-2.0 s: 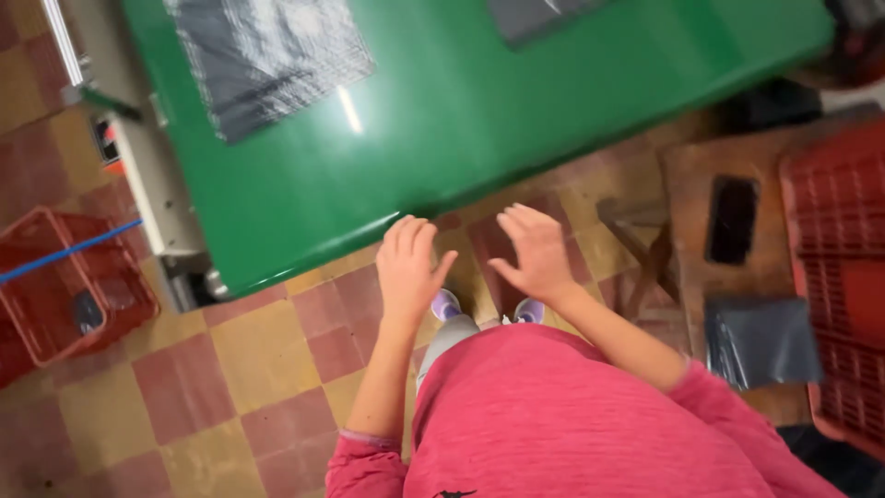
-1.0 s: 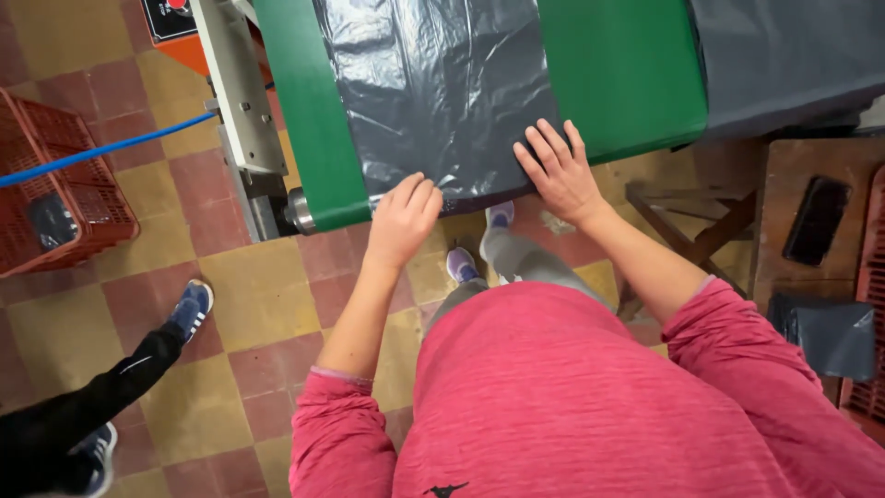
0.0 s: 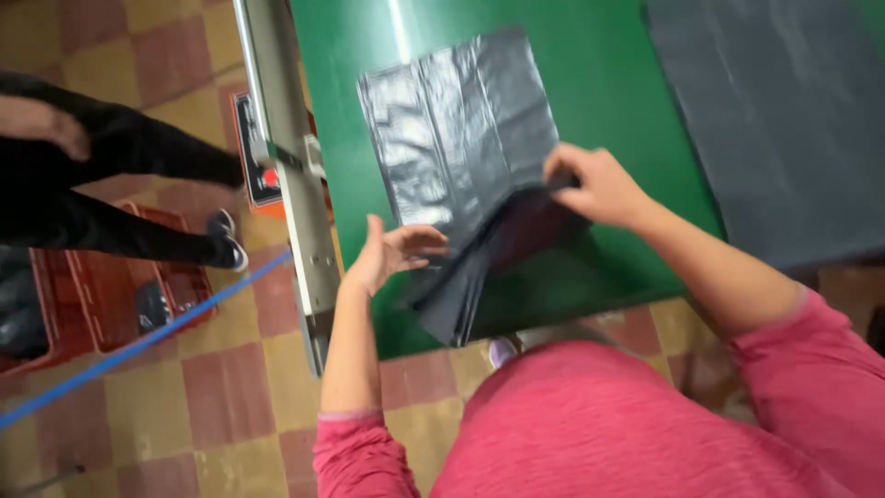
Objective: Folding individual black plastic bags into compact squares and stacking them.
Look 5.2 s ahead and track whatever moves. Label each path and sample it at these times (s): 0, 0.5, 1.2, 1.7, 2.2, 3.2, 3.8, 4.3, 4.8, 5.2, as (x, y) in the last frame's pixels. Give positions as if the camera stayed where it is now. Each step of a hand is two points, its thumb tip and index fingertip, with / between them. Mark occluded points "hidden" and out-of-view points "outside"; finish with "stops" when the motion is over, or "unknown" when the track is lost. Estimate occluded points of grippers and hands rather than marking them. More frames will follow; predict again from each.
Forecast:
glossy black plastic bag: (467, 194) (443, 145) (458, 174) (464, 211) (479, 194) (473, 229) stops
matte black plastic bag: (781, 125) (781, 125) (781, 125) (781, 125) (781, 125) (738, 182) (686, 153) (731, 151) (781, 158) (777, 186)
left hand: (375, 209)/(435, 232) (383, 182)/(369, 191) (340, 167)/(386, 162) (433, 274)/(428, 270) (455, 184)/(429, 188) (771, 266)/(798, 246) (638, 95)/(623, 102) (630, 112)/(667, 111) (723, 231)/(722, 215) (749, 133)/(728, 170)
right hand: (557, 194)/(551, 178) (460, 77)/(462, 50) (513, 186)/(501, 177) (442, 286)/(426, 267) (517, 218)/(510, 217) outside (745, 51)/(749, 12) (864, 86)/(870, 70) (778, 244)/(779, 197) (797, 231)/(782, 222)

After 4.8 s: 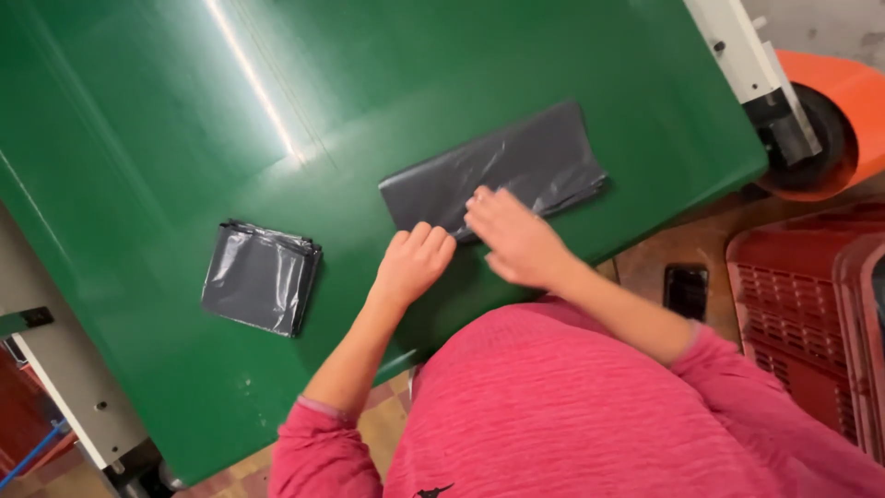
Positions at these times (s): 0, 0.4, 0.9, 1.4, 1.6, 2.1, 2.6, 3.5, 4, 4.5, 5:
glossy black plastic bag: (261, 278) (261, 278) (261, 278) (298, 269) (309, 273) (345, 312) (686, 423) hidden hidden hidden hidden
matte black plastic bag: (494, 173) (511, 194) (523, 252) (275, 273) (284, 277) (360, 330) (701, 429) outside outside outside hidden
glossy black plastic bag: hidden hidden hidden hidden hidden hidden hidden (71, 252) (168, 367) (198, 430) (189, 414)
left hand: (452, 254)/(447, 239) (446, 160)/(454, 193) (461, 278)/(451, 269) (240, 274)/(210, 273) (256, 278)/(217, 262) (347, 341)/(340, 330) (577, 471)/(587, 444) (316, 494)/(296, 473) (205, 416)/(194, 402) outside/(247, 493) outside
right hand: (492, 258)/(470, 218) (529, 233)/(523, 226) (520, 278)/(526, 248) (285, 298)/(292, 268) (303, 296)/(323, 259) (380, 330)/(381, 298) (718, 453)/(746, 448) (344, 461)/(339, 423) (368, 414)/(371, 405) (369, 425)/(368, 414) (394, 432)/(388, 423)

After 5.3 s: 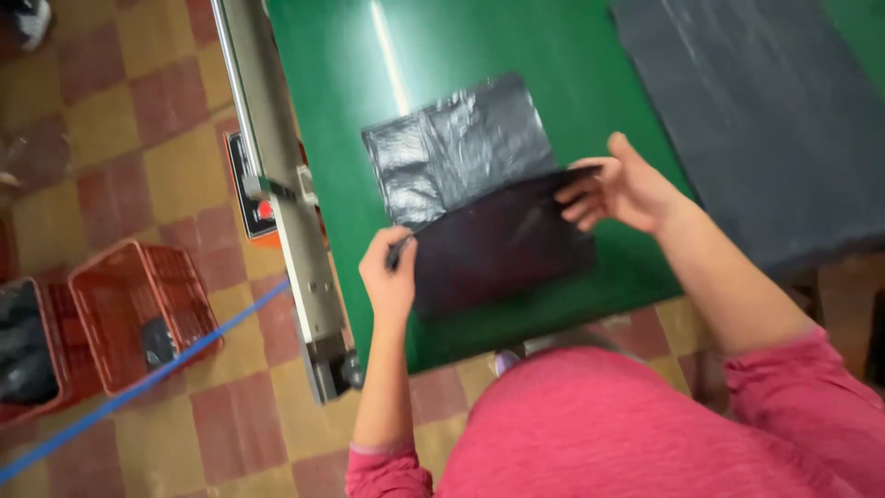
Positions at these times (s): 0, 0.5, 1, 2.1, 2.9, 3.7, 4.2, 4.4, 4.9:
glossy black plastic bag: (477, 208) (467, 174) (471, 199) (514, 213) (499, 211) stops
matte black plastic bag: (761, 125) (761, 125) (761, 125) (761, 125) (699, 103) (678, 102) (688, 103) (702, 90) (725, 89)
left hand: (412, 240)/(406, 236) (396, 147)/(373, 132) (347, 204)/(392, 193) (492, 195)/(464, 203) (727, 225)/(758, 207) (619, 41)/(600, 48) (591, 77)/(638, 74) (617, 71)/(627, 74) (698, 139)/(704, 126)
right hand: (618, 134)/(563, 174) (486, 116)/(482, 85) (531, 184)/(514, 167) (546, 226)/(530, 224) (797, 255)/(791, 222) (718, 4)/outside (805, 41)/(806, 24) (840, 71)/(834, 58) (818, 106)/(809, 72)

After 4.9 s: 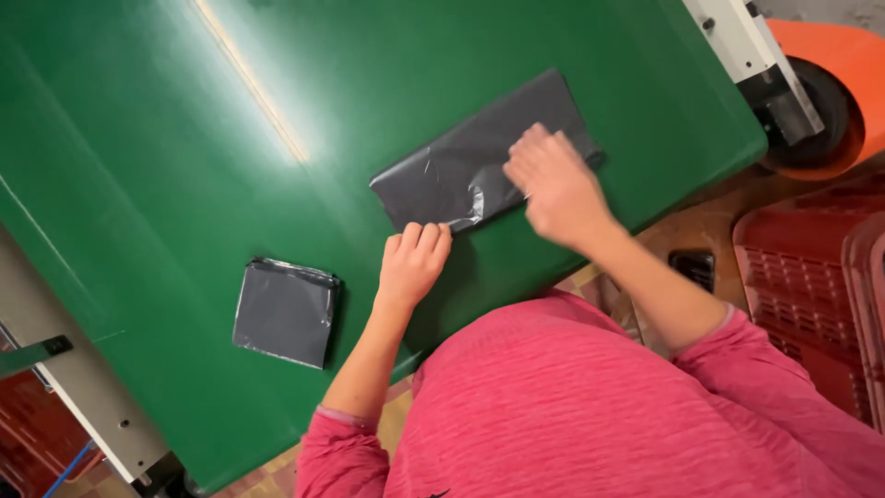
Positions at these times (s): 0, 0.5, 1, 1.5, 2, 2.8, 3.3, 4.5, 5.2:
glossy black plastic bag: (286, 313) (286, 313) (286, 313) (355, 311) (345, 307) (799, 473) (756, 451) hidden hidden
matte black plastic bag: (481, 159) (522, 187) (547, 221) (329, 323) (308, 338) (816, 481) (790, 471) outside outside
glossy black plastic bag: hidden hidden hidden hidden hidden hidden hidden (50, 399) (37, 456)
left hand: (441, 235)/(439, 225) (460, 167)/(472, 197) (490, 263)/(472, 259) (304, 306)/(274, 305) (308, 303)/(278, 292) outside/(706, 475) (715, 481)/(696, 456) (146, 416)/(116, 396) outside
right hand: (531, 195)/(513, 165) (549, 230)/(541, 214) (549, 253)/(554, 223) (357, 321)/(365, 296) (342, 321)/(348, 288) outside/(855, 496) (813, 482)/(825, 481) (313, 389)/(316, 383) (287, 412)/(296, 365)

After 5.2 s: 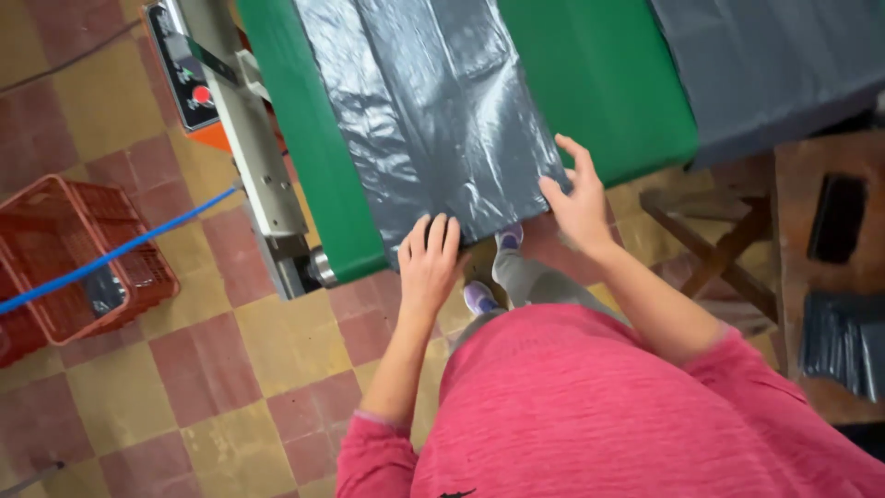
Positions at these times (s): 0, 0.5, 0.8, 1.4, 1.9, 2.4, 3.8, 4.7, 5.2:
glossy black plastic bag: (431, 111) (458, 53) (451, 57) (454, 82) (457, 78) (487, 104) (426, 107) stops
matte black plastic bag: (772, 66) (772, 66) (772, 66) (772, 66) (772, 66) (772, 66) (597, 86) (571, 74) (593, 63)
left hand: (467, 256)/(454, 226) (389, 52)/(379, 44) outside (337, 26)/(389, 31) (419, 116)/(368, 79) (474, 119)/(469, 125) (688, 81)/(715, 57) outside outside
right hand: (543, 182)/(559, 140) outside/(545, 10) outside outside (535, 61)/(526, 53) (493, 160)/(475, 148) (863, 21)/(835, 26) outside outside

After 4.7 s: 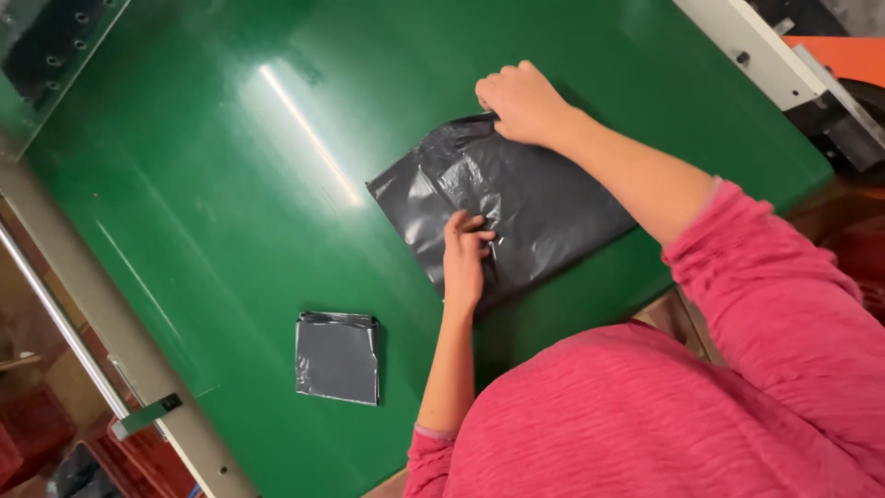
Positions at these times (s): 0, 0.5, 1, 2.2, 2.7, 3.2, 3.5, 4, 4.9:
glossy black plastic bag: (337, 358) (337, 358) (337, 358) (441, 339) (450, 338) (613, 476) outside outside hidden
matte black plastic bag: (505, 208) (549, 266) (612, 375) (387, 466) (405, 458) outside outside outside outside
left hand: (480, 231)/(457, 210) (436, 286)/(432, 261) (580, 349)/(568, 343) (387, 378)/(355, 378) (407, 367)/(372, 352) outside outside outside outside
right hand: (501, 127)/(493, 109) (630, 245)/(616, 237) (593, 374)/(574, 358) (443, 382)/(443, 349) (452, 380)/(445, 348) outside outside outside outside

